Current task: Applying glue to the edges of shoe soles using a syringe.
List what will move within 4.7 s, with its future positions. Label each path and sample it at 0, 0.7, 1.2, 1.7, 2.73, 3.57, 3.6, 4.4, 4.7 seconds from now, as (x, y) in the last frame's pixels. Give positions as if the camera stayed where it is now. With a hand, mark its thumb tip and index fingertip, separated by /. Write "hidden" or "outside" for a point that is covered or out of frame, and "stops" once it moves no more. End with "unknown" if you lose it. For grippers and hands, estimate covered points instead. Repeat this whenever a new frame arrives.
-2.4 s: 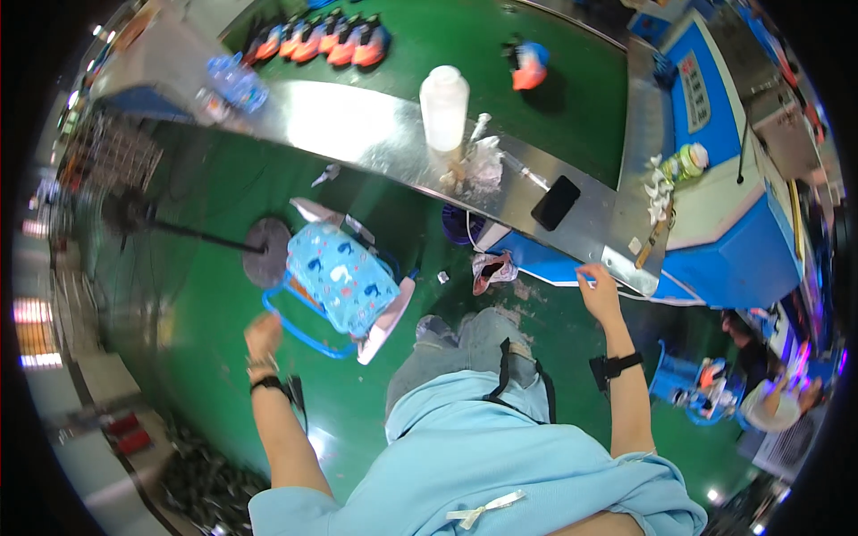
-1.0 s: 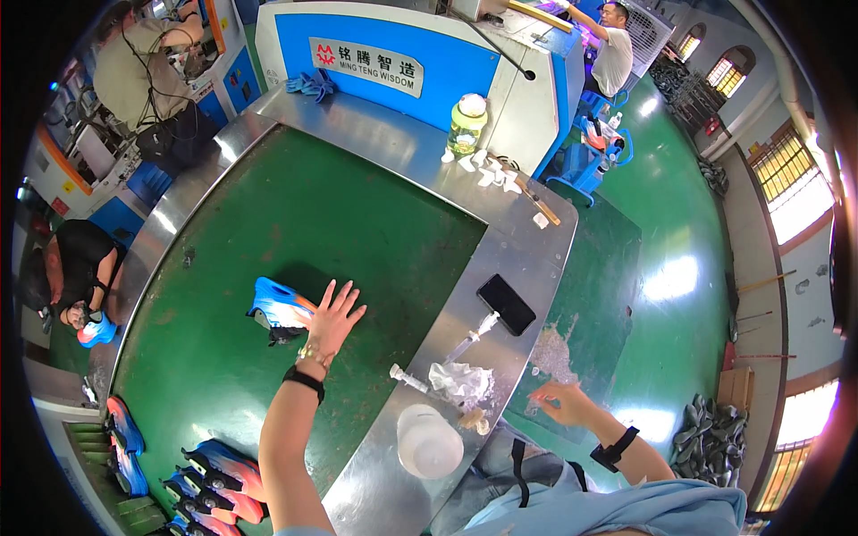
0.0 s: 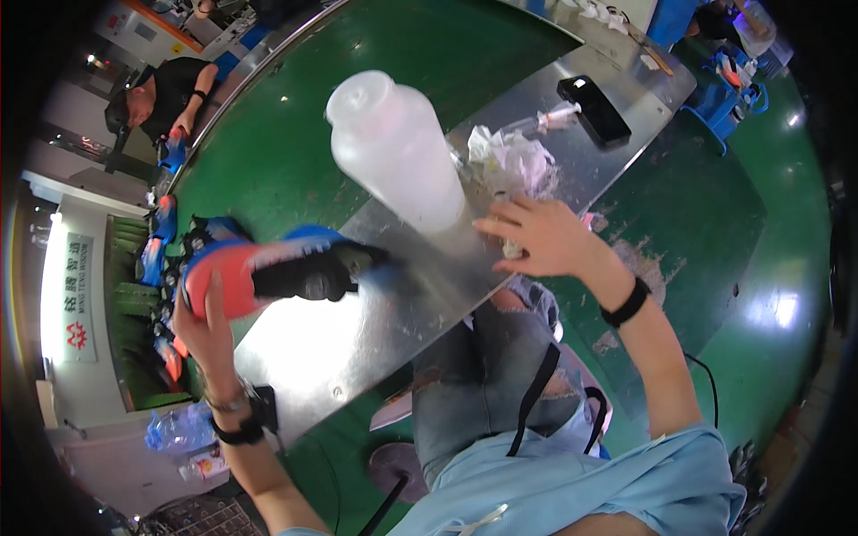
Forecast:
coral and blue sneaker: (275, 272) (298, 398) (274, 387) (287, 356) (308, 354) (324, 343) (323, 345) (359, 391) (348, 390)
glue syringe with sponge pad: (511, 230) (542, 264) (363, 391) (365, 363) (378, 357) (391, 351) (390, 350) (394, 398) (392, 420)
left hand: (216, 273)/(206, 266) (249, 391)/(231, 349) (299, 412)/(251, 341) (281, 396)/(255, 298) (197, 306)/(217, 312) (240, 345)/(253, 338) (242, 359)/(254, 352) (384, 447)/(388, 419) (392, 439)/(407, 398)
right hand: (503, 263)/(486, 221) (552, 254)/(530, 223) (441, 481)/(373, 432) (415, 442)/(408, 424) (460, 350)/(407, 348) (420, 347)/(390, 336) (421, 346)/(389, 336) (432, 383)/(405, 405) (440, 432)/(417, 442)

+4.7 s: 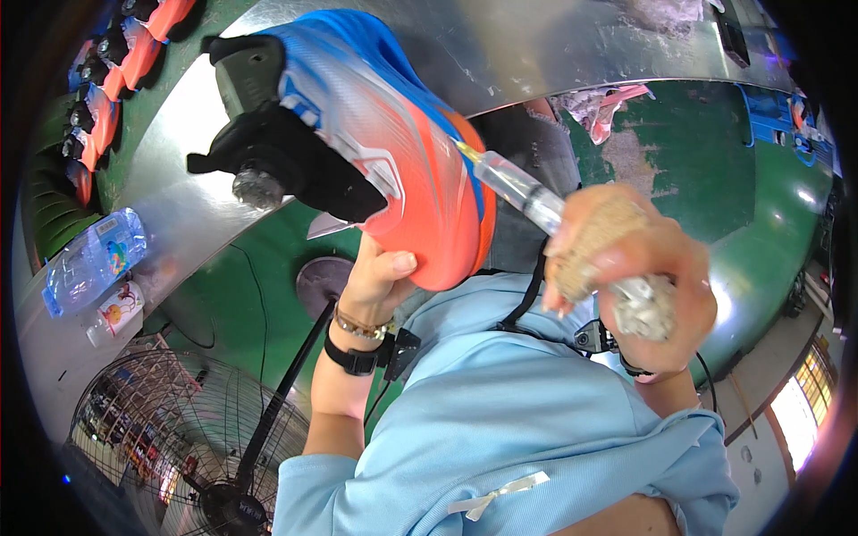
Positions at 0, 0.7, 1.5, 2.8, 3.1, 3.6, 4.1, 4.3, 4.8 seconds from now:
coral and blue sneaker: (362, 147) (422, 101) (398, 22) outside stops
glue syringe with sponge pad: (550, 214) (675, 221) (631, 182) (732, 130) (700, 45) outside outside outside outside
left hand: (408, 260)/(429, 193) (513, 151)/(530, 90) (497, 22)/(517, 23) (204, 30)/(213, 21) (256, 174)/(254, 152) (306, 210)/(300, 203) (277, 110)/(248, 76) (272, 105)/(245, 76) (267, 95)/(253, 72)
right hand: (708, 269)/(570, 279) (799, 379)/(701, 403) (677, 443)/(588, 358) (715, 168)/(718, 132) (687, 43)/(686, 28) outside outside outside outside

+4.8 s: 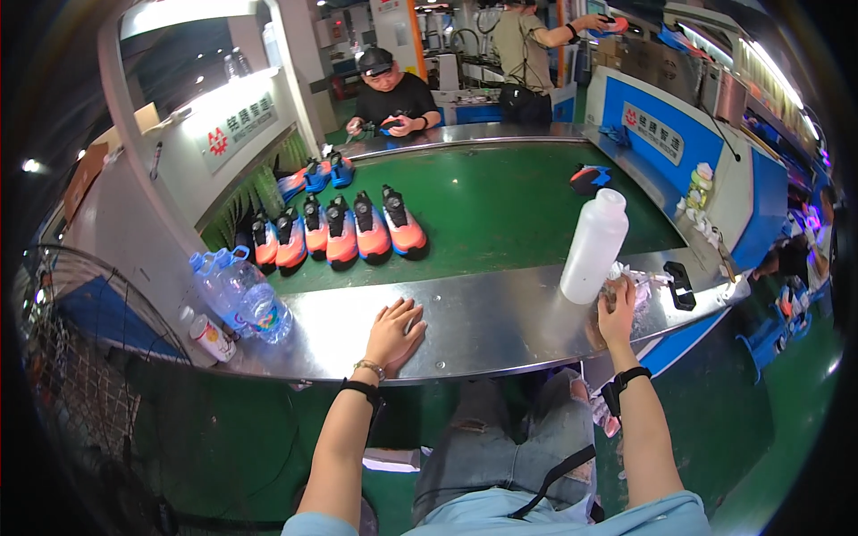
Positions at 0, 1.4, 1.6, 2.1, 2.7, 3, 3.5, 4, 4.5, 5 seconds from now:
glue syringe with sponge pad: (613, 292) (612, 304) (613, 302) (622, 309) (613, 309) (612, 307) (619, 307) stops
left hand: (423, 325)/(419, 309) (424, 330)/(423, 314) (426, 330)/(426, 312) (428, 331)/(429, 313) (424, 331)/(425, 315) (417, 332)/(419, 316) (425, 331)/(428, 314) (425, 332)/(427, 315) (422, 335)/(426, 317) (456, 273)/(465, 262)
right hand: (606, 297)/(612, 280) (606, 310)/(615, 283) (611, 311)/(618, 286) (620, 313)/(622, 296) (608, 314)/(611, 294) (605, 314)/(607, 294) (614, 310)/(614, 292) (617, 309)/(615, 298) (613, 311)/(612, 298) (611, 310)/(610, 293)

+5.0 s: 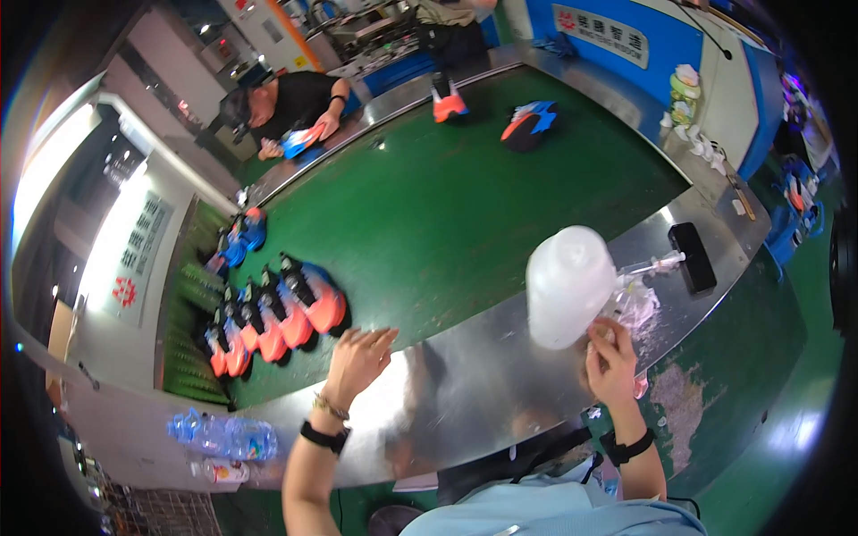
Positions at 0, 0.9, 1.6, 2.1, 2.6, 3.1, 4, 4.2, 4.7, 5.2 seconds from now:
coral and blue sneaker: (530, 123) (513, 130) (375, 349) (406, 430) (409, 439) (394, 466) (376, 449) (381, 445) (377, 430) (362, 408)
glue syringe with sponge pad: (606, 338) (602, 334) (591, 336) (592, 328) (596, 331) (607, 371) (481, 482) (477, 474) (472, 451) (444, 429)
left hand: (387, 351)/(394, 333) (501, 154)/(482, 143) (316, 385)/(313, 360) (396, 500)/(377, 469) (390, 503)/(414, 490) (334, 445)/(311, 425) (398, 480)/(366, 411) (399, 484)/(371, 405) (389, 476)/(372, 391) (330, 407)/(324, 357)
right hand: (596, 347)/(590, 329) (585, 369)/(581, 351) (581, 360)/(579, 339) (582, 352)/(578, 334) (585, 354)/(582, 334) (601, 381)/(643, 336) outside/(511, 518) (534, 516)/(513, 495) (546, 461)/(519, 463) (510, 416)/(463, 431)

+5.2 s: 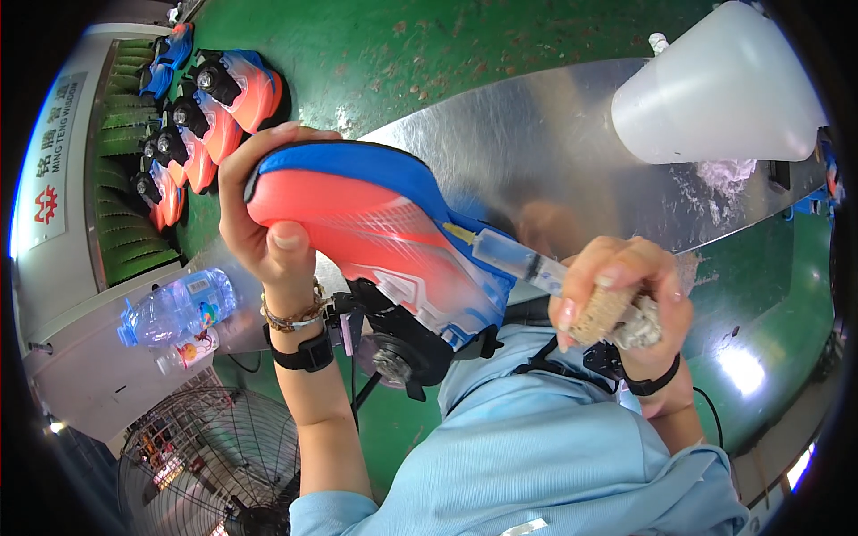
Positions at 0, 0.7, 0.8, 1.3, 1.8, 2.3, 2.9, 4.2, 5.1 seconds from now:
coral and blue sneaker: (375, 241) (380, 232) (380, 231) (383, 239) (446, 264) (455, 255) (468, 215) (391, 95) (263, 69)
glue syringe with sponge pad: (550, 276) (568, 285) (572, 284) (543, 263) (539, 286) (602, 337) (662, 321) (751, 290) (705, 226)
left hand: (288, 242)/(276, 129) (253, 166)/(267, 130) (253, 164)/(271, 132) (282, 267)/(304, 266) (447, 357)/(452, 328) (506, 344)/(519, 287) (553, 252)/(563, 198) (417, 100)/(448, 106) outside
right hand: (693, 279)/(591, 285) (649, 274)/(582, 264) (651, 272)/(587, 259) (604, 258)/(548, 226) (603, 270)/(546, 246) (672, 332)/(622, 283) (729, 371)/(702, 304) (752, 376)/(789, 294) (686, 248)/(696, 224)

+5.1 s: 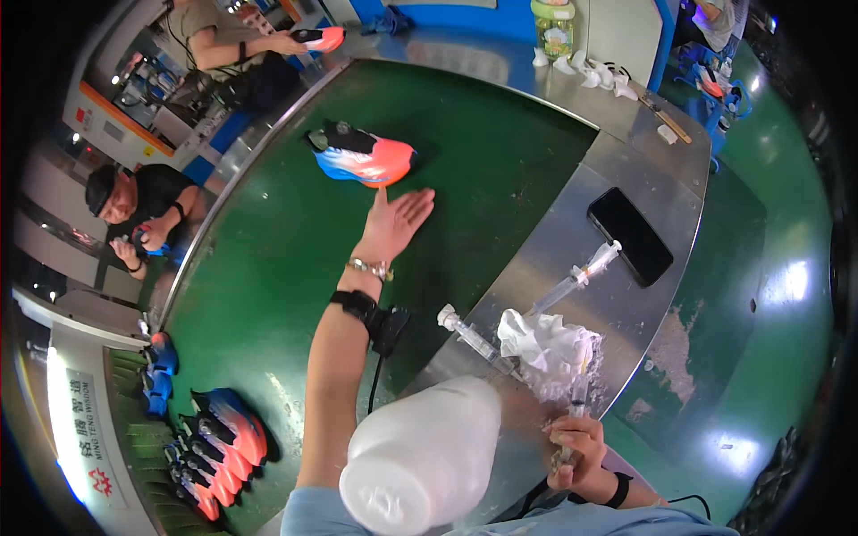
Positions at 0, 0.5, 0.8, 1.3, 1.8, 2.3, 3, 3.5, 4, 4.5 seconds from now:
coral and blue sneaker: (362, 155) (340, 166) (320, 296) outside outside outside outside outside (358, 531) (364, 519)
glue syringe with sponge pad: (574, 422) (577, 420) (569, 436) (571, 427) (609, 484) outside outside outside outside outside
left hand: (384, 196)/(418, 205) (345, 184)/(353, 189) (317, 346)/(331, 331) outside outside outside outside/(293, 508) (299, 527)/(262, 503) (280, 509)/(265, 490) (270, 493)/(260, 482)
right hand: (554, 459)/(561, 430) (559, 461)/(567, 432) (555, 452)/(563, 424) (575, 436)/(574, 404) (667, 493)/(624, 454) outside outside outside outside (496, 531)/outside

